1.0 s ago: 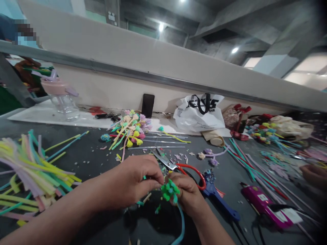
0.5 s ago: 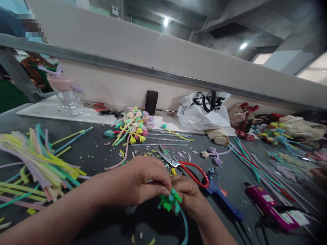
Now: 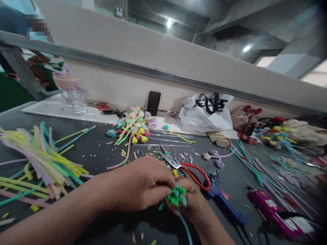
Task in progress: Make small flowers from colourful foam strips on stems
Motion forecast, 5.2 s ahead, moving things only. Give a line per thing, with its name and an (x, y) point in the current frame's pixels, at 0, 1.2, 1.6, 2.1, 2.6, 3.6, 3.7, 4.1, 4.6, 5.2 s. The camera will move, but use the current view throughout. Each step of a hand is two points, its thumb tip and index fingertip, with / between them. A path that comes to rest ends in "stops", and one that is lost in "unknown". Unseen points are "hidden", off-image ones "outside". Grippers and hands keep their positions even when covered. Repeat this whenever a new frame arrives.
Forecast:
green foam flower on a blue stem: (177, 196) (165, 198) (164, 196) (171, 185) (170, 195) (170, 190) (173, 189) (187, 173) (180, 167) (175, 170)
left hand: (168, 191)/(175, 195) (158, 189)/(159, 196) (161, 184)/(161, 191) (167, 178)/(170, 184) (168, 186)/(168, 193) (163, 178)/(164, 188) (164, 176)/(165, 186) (173, 177)/(182, 173) (167, 169)/(173, 165) (168, 170)/(169, 178)
right hand: (180, 194)/(174, 204) (169, 197)/(170, 209) (171, 194)/(169, 207) (176, 186)/(174, 200) (175, 193)/(173, 205) (174, 192)/(172, 202) (176, 190)/(174, 200) (190, 180)/(182, 188) (184, 172)/(182, 180) (177, 176)/(178, 184)

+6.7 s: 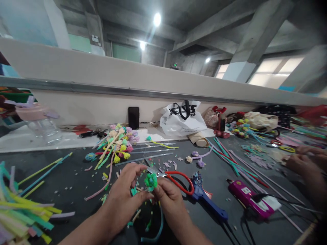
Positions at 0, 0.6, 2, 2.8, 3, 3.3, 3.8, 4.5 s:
green foam flower on a blue stem: (151, 182) (149, 187) (144, 181) (140, 173) (148, 185) (150, 184) (150, 185) (152, 183)
left hand: (146, 189)/(149, 172) (154, 200)/(155, 179) (148, 187)/(153, 180) (141, 178)/(143, 186) (146, 190)/(147, 199) (149, 188)/(151, 196) (152, 190)/(149, 204) (154, 189)/(153, 198)
right hand: (153, 185)/(151, 197) (156, 192)/(149, 196) (151, 185)/(145, 195) (159, 177)/(157, 172) (157, 185)/(151, 171) (151, 188)/(148, 178) (152, 187)/(148, 180) (156, 191)/(154, 177)

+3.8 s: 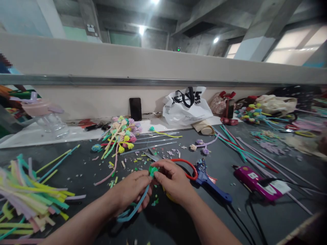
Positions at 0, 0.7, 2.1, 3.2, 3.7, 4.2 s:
green foam flower on a blue stem: (153, 171) (155, 170) (152, 168) (152, 172) (159, 177) (158, 174)
left hand: (155, 176)/(153, 188) (157, 175)/(156, 184) (152, 171)/(152, 178) (152, 175)/(152, 184) (157, 181)/(158, 192) (158, 178)/(158, 187)
right hand: (155, 174)/(151, 167) (159, 177)/(157, 164) (158, 177)/(160, 178) (167, 173)/(164, 166) (155, 184)/(151, 167) (155, 177)/(154, 170)

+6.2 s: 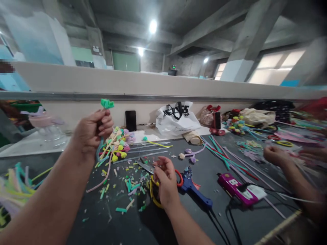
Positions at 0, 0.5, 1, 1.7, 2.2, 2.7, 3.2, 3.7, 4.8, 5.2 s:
green foam flower on a blue stem: (107, 105) (107, 163) (113, 170) (148, 160) (149, 161) (149, 157) (142, 163) (144, 163) (132, 156) (128, 153)
left hand: (112, 116)/(113, 117) (107, 167)/(106, 171) (111, 173)/(114, 178) (144, 168)/(145, 173) (140, 172)/(147, 174) (136, 157)/(138, 160) (136, 166)/(139, 159) (142, 165)/(151, 165) (134, 158)/(135, 163) (132, 156)/(133, 160)
right hand: (156, 167)/(159, 159) (149, 178)/(145, 176) (133, 183)/(127, 189) (143, 165)/(140, 170) (145, 166)/(143, 161) (149, 161)/(147, 163) (142, 167)/(140, 174) (143, 168)/(139, 164) (162, 171)/(161, 168) (157, 184)/(155, 164)

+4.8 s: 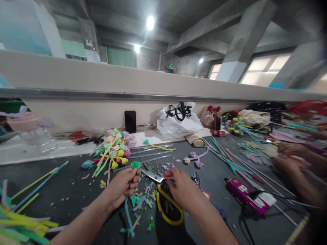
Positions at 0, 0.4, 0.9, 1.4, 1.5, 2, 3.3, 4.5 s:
green foam flower on a blue stem: (135, 165) (132, 163) (132, 160) (138, 163) (145, 169) (145, 185) (147, 173) (152, 180)
scissors with red and yellow handles: (162, 180) (159, 180) (155, 189) (183, 196) (185, 198) (179, 196) (157, 187) (157, 187)
left hand: (139, 169)/(140, 174) (136, 166)/(137, 170) (136, 166)/(136, 167) (141, 166)/(141, 174) (147, 172)/(146, 182) (151, 186)/(148, 201) (148, 178)/(145, 186) (153, 181)/(149, 191)
right hand: (170, 181)/(168, 178) (166, 197)/(161, 173) (166, 198)/(156, 200) (180, 210)/(174, 190) (185, 210)/(177, 185) (189, 213)/(172, 183) (153, 183)/(155, 159) (153, 186)/(150, 179)

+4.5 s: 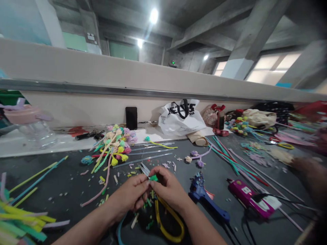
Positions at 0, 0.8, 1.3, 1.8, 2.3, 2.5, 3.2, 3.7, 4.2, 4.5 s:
green foam flower on a blue stem: (153, 179) (154, 181) (157, 183) (144, 183) (148, 176) (149, 176) (149, 180) (144, 187) (147, 183) (145, 188)
left hand: (154, 180)/(150, 190) (152, 183)/(150, 193) (151, 185)/(145, 196) (143, 188)/(141, 200) (148, 178)/(147, 187) (149, 177)/(148, 187) (147, 178)/(144, 180) (142, 180)/(139, 184) (141, 180)/(144, 184) (139, 184)/(140, 190)
right hand: (154, 184)/(151, 178) (157, 186)/(151, 181) (157, 188)/(153, 183) (147, 191)/(144, 173) (148, 181)/(143, 185) (147, 182)/(143, 187) (154, 181)/(145, 183) (153, 186)/(147, 193) (150, 184)/(149, 194) (150, 188)/(148, 199)

